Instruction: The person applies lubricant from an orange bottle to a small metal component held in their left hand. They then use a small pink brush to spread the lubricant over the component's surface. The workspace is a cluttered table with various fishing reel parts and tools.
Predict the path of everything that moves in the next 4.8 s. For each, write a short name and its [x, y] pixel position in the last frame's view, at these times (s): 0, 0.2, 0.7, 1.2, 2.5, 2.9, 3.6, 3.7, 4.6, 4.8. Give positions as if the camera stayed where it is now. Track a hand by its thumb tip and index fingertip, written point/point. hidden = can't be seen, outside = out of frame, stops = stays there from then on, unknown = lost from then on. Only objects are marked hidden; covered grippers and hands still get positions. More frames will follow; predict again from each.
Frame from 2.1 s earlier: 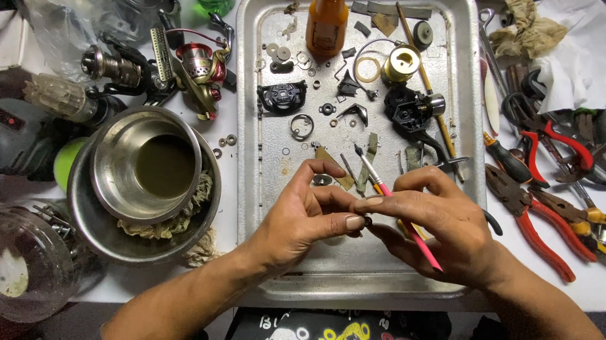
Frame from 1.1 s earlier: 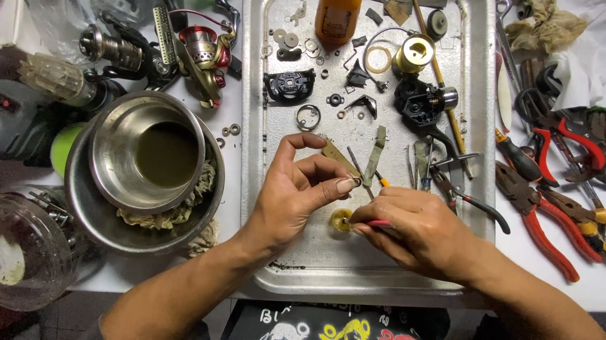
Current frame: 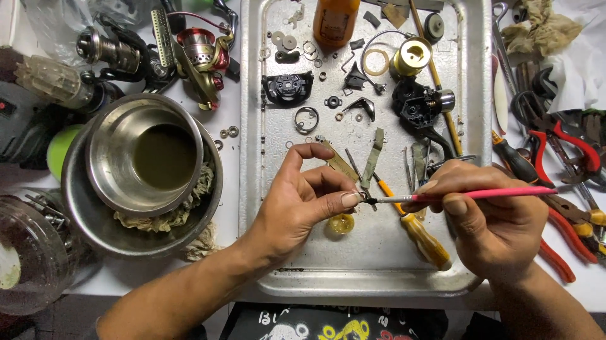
pink-handled small brush: [464, 195] [464, 195] [465, 207] [455, 227] [458, 228] stops
right hand: [452, 203]/[433, 191] [448, 203]/[429, 191] [448, 209]/[432, 196] [436, 227]/[417, 204] [437, 227]/[419, 207] [435, 224]/[419, 209] [435, 229]/[418, 209] stops

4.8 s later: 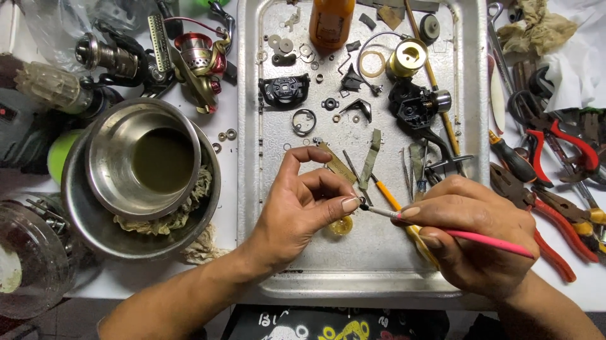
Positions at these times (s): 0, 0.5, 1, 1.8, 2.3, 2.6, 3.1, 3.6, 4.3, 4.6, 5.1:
pink-handled small brush: [452, 232] [452, 231] [455, 234] [452, 202] [372, 230] [368, 232] [475, 221] [456, 223] [463, 245] [460, 244] [452, 255]
small metal ring bearing: [363, 200] [362, 199] [363, 199] [357, 193] [351, 187] [352, 188] [355, 191] [358, 196] stops
left hand: [352, 205]/[330, 161] [351, 205]/[330, 160] [352, 204]/[329, 161] [346, 198]/[327, 155] [340, 192]/[318, 150] [341, 193]/[318, 150] [345, 197]/[324, 153] [349, 202]/[327, 156] stops
right hand: [429, 231]/[411, 212] [429, 227]/[411, 207] [435, 228]/[417, 206] [426, 200]/[416, 186] [352, 234]/[353, 228] [346, 236]/[349, 229] [448, 223]/[435, 205] [427, 223]/[413, 207] [423, 229]/[410, 215] [419, 231]/[407, 217] [414, 229]/[403, 223]

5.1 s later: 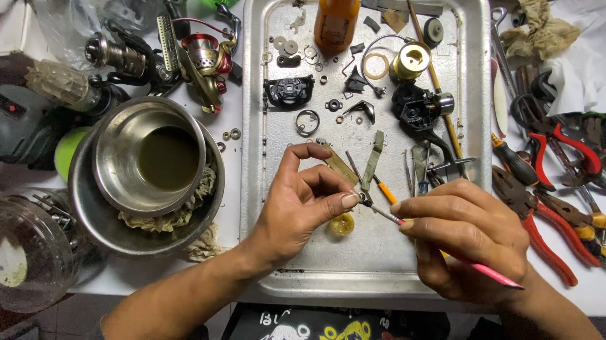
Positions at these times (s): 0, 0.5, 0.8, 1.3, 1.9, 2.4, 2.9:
pink-handled small brush: [454, 256] [470, 283] [470, 282] [404, 252] [396, 256] [401, 240] [465, 215]
right hand: [417, 230]/[405, 223] [417, 234]/[407, 230] [417, 235]/[405, 230] [394, 272]/[389, 247] [389, 273]/[385, 258] [412, 267]/[409, 242] [447, 216]/[427, 210]

